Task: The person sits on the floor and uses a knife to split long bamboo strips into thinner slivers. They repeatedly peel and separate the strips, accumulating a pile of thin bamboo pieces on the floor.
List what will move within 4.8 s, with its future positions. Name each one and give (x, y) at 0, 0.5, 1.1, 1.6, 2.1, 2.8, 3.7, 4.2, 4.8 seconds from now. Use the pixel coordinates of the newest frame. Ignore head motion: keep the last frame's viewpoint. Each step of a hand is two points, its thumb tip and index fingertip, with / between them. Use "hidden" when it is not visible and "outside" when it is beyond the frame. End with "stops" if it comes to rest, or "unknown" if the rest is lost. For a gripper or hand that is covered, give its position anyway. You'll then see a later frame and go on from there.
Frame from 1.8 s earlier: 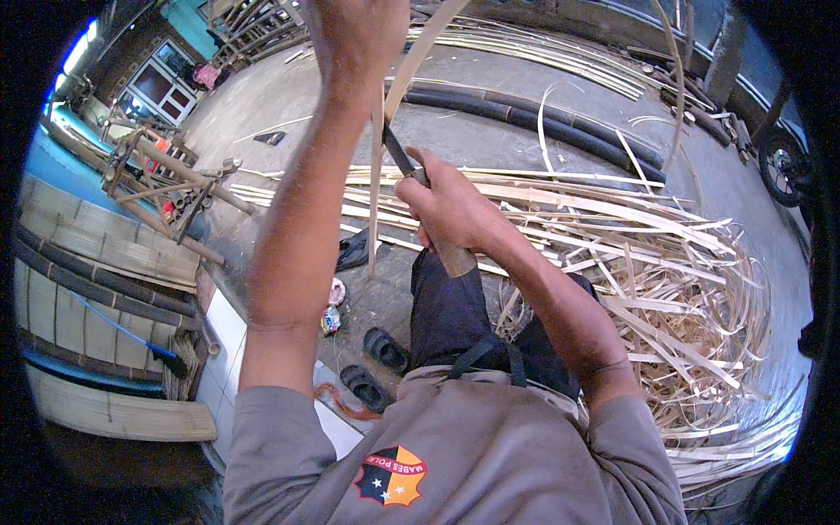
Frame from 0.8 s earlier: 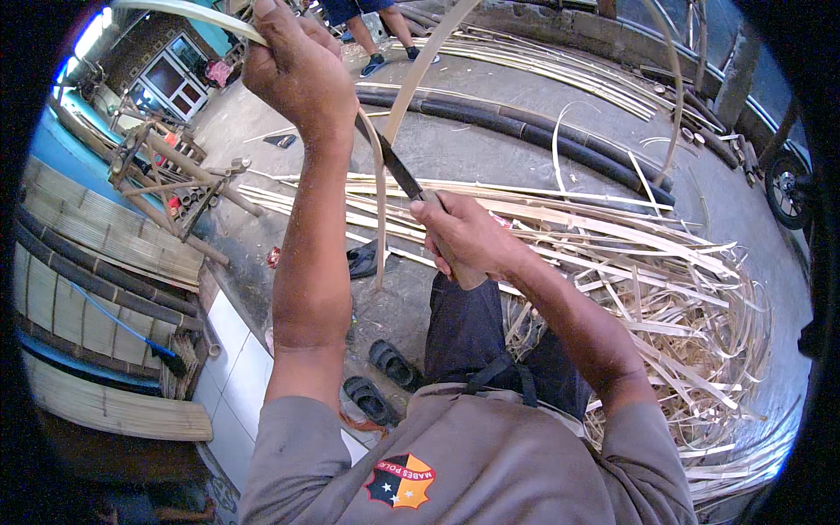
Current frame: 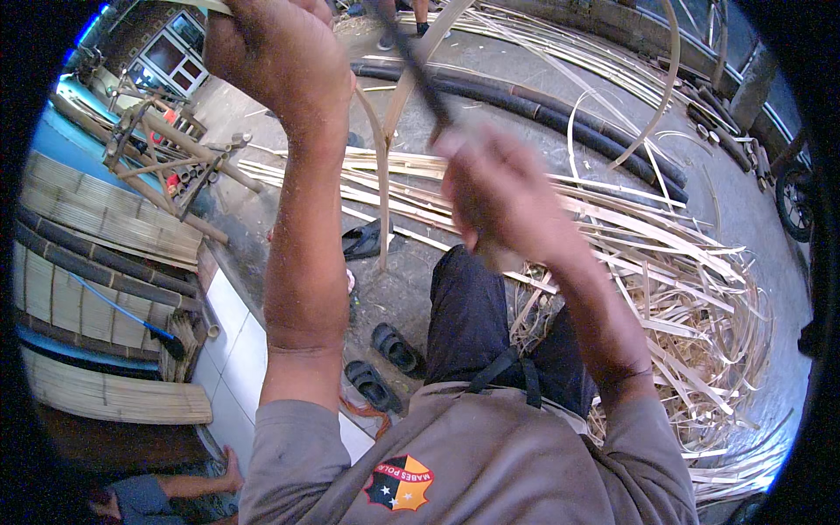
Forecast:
knife with wooden handle: (436, 112) (427, 117) (528, 58) (398, 176) (405, 139) (428, 168) (507, 168) (581, 208) (530, 246)
long bamboo strip: (374, 121) (367, 129) (353, 135) (356, 113) (395, 105) (430, 136) (490, 188) (516, 207) (540, 226)
left hand: outside/(271, 20) outside/(282, 22) outside/(256, 30) outside (349, 3)/(366, 55) (384, 11)/(388, 76) (461, 33)/(470, 89) (659, 140)/(634, 152) (527, 113)/(537, 156)
right hand: (444, 131)/(443, 162) (441, 147)/(428, 180) (460, 111)/(441, 161) (391, 188)/(406, 207) (405, 156)/(423, 152) (406, 176)/(412, 184) (498, 187)/(493, 185) (569, 213)/(567, 219) (517, 245)/(516, 241)

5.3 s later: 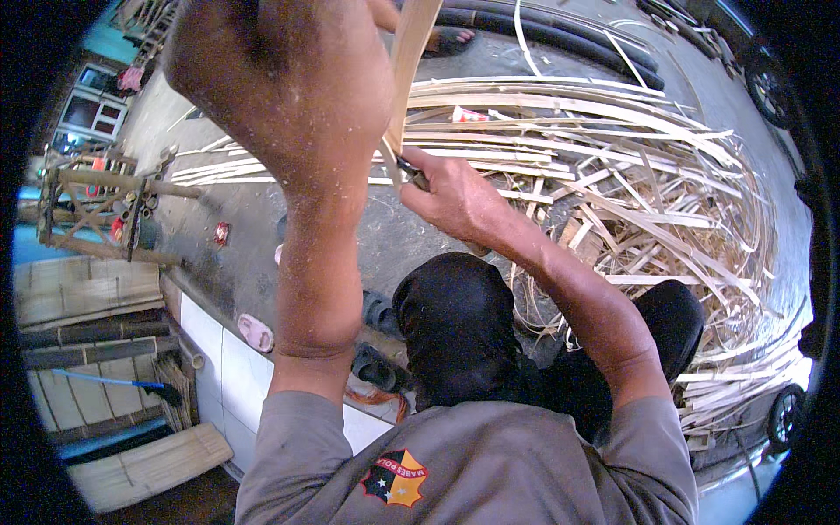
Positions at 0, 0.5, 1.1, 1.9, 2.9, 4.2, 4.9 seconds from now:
knife with wooden handle: (413, 173) (336, 202) (342, 162) (303, 116) (362, 188) (357, 231) (381, 221)
long bamboo strip: (396, 118) (267, 180) (292, 85) (290, 135) (277, 150) (277, 231) (307, 153)
right hand: (406, 187)/(402, 153) (341, 210)/(337, 178) (349, 182)/(373, 175) (324, 124)/(353, 131) (373, 198)/(388, 189) (368, 253)/(383, 257) (391, 233)/(404, 227)

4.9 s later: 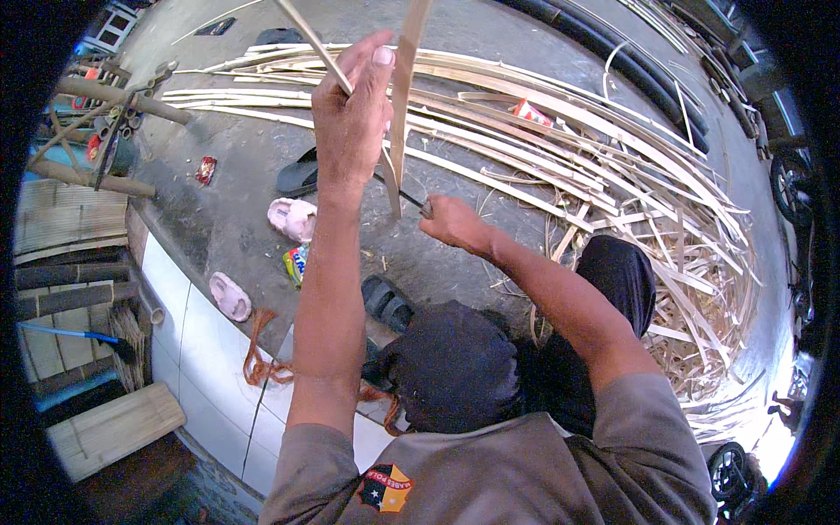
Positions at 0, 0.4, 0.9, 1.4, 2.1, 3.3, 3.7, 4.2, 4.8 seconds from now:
knife with wooden handle: (417, 203) (422, 211) (414, 198) (471, 201) hidden (508, 289) (508, 289) (508, 289) (537, 242)
long bamboo strip: (391, 105) (396, 80) (419, 73) (613, 130) (743, 241) (642, 213) (622, 243) (637, 247) (669, 270)
thin bamboo sliver: hidden hidden hidden hidden hidden (676, 452) (661, 448) (658, 454) hidden
left hand: (381, 57)/(391, 48) (414, 63)/(406, 67) (454, 70)/(437, 69) (605, 156)/(585, 146) (736, 259)/(716, 248) (559, 252)/(551, 242) (554, 265)/(547, 252) (573, 261)/(558, 257) (634, 279)/(619, 273)
right hand: (423, 219)/(436, 214) (433, 224)/(438, 219) (428, 209)/(434, 197) (445, 205)/(445, 207) (551, 253)/(563, 224) (650, 447)/(642, 442) (635, 448)/(626, 442) (624, 456)/(622, 466) (542, 307)/(558, 284)

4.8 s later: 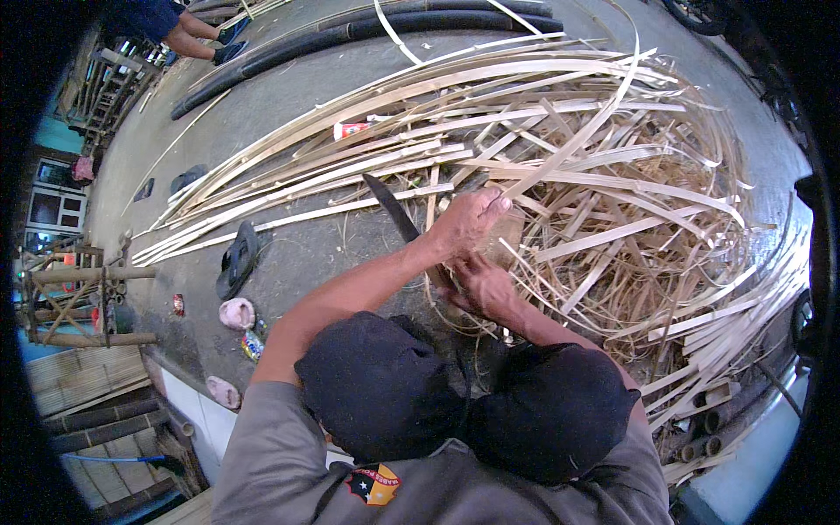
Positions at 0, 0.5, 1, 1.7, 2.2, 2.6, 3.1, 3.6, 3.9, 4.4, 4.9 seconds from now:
knife with wooden handle: (409, 232) (430, 264) (551, 290) (657, 176) (676, 286) (581, 282) (601, 306) (596, 291) (556, 267) (515, 178) (522, 201)
long bamboo strip: (551, 164) (544, 103) (587, 129) (430, 163) (378, 99) (568, 75) (485, 51) hidden hidden hidden hidden
long bamboo strip: (308, 215) (308, 215) (308, 215) (308, 215) (308, 215) (308, 215) (308, 215) (308, 215) (260, 192) (165, 256) (268, 250)
left hand: (507, 203)/(496, 209) (511, 141)/(505, 159) (571, 134)/(554, 128) (316, 168)/(289, 166) (225, 178)/(213, 184) (550, 107)/(546, 89) (500, 46)/(486, 52) (378, 210)/(371, 197) (372, 203)/(365, 201) (402, 227)/(373, 237) (417, 249)/(401, 235)
right hand: (447, 290)/(453, 259) (446, 304)/(452, 271) (558, 334)/(570, 312) (651, 231)/(666, 221) (660, 313)/(667, 313) (568, 358)/(580, 346) (576, 359)/(597, 341) (585, 347)/(612, 320) (564, 313)/(584, 270) (504, 220)/(508, 206) (510, 239)/(512, 233)

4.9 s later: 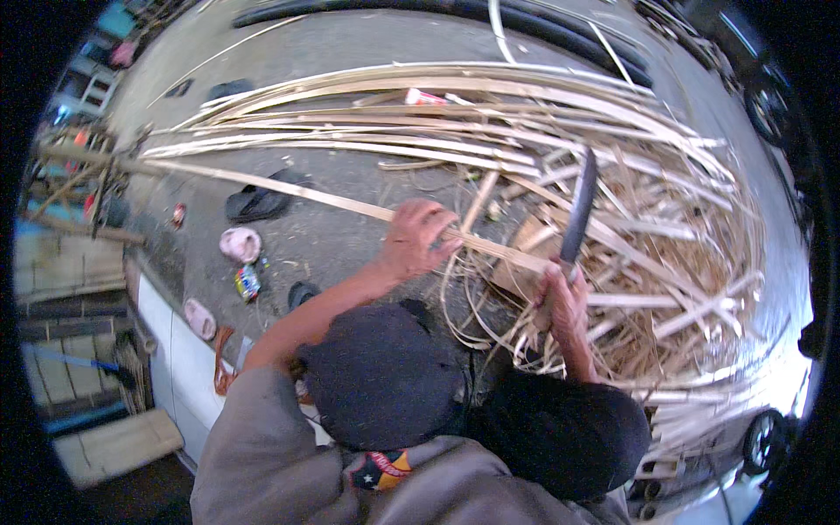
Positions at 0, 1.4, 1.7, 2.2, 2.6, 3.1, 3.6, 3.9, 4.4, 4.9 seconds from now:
knife with wooden handle: (574, 236) (611, 258) (619, 268) (573, 266) (565, 256) (561, 255) (567, 249) (568, 252) (565, 242) (560, 240)
long bamboo strip: (354, 206) (729, 283) (703, 284) (620, 263) (600, 255) (590, 252) (614, 261) (613, 259) (642, 261) (710, 279)
left hand: (462, 244)/(451, 224) (539, 249)/(530, 238) (562, 250)/(551, 247) (552, 245)/(542, 253) (548, 246)/(541, 252) (550, 248)/(542, 254) (555, 249)/(536, 250) (557, 256)/(539, 255) (563, 251)/(540, 250) (556, 255)/(534, 255)
right hand: (550, 266)/(551, 261) (610, 282)/(629, 271) (609, 292)/(603, 285) (572, 287)/(556, 282) (563, 287)/(548, 279) (560, 285)/(550, 268) (564, 280)/(557, 269) (566, 281)/(557, 274) (564, 272)/(554, 269) (559, 274)/(551, 273)

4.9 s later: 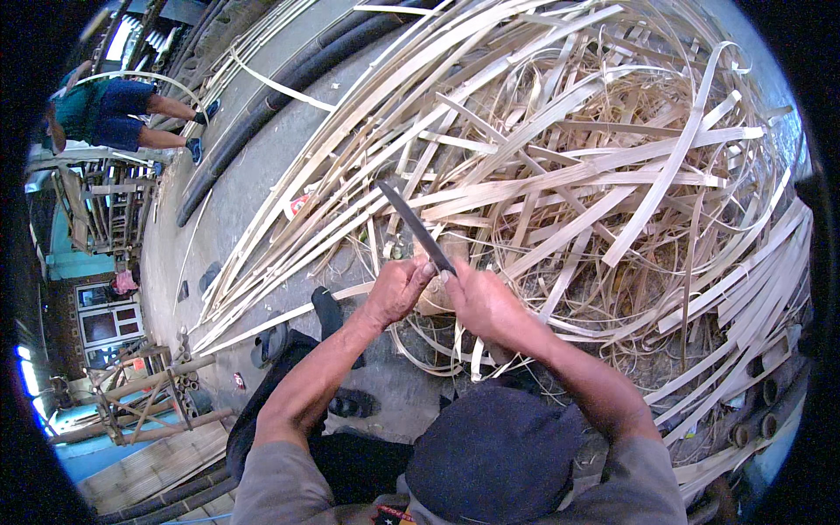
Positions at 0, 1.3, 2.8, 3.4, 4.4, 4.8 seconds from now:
knife with wooden handle: (430, 247) (437, 250) (452, 214) (447, 241) (464, 249) (439, 267)
long bamboo strip: (328, 299) (334, 296) (416, 265) (434, 232) (436, 233) (446, 209)
left hand: (434, 265)/(434, 270) (419, 258)/(409, 272) (479, 199)/(442, 212) (452, 198)/(428, 206) stops
right hand: (448, 280)/(452, 278) (442, 289)/(443, 258) (438, 247)/(448, 223) (441, 256)/(430, 263) (467, 260)/(451, 263) (442, 273)/(432, 287)

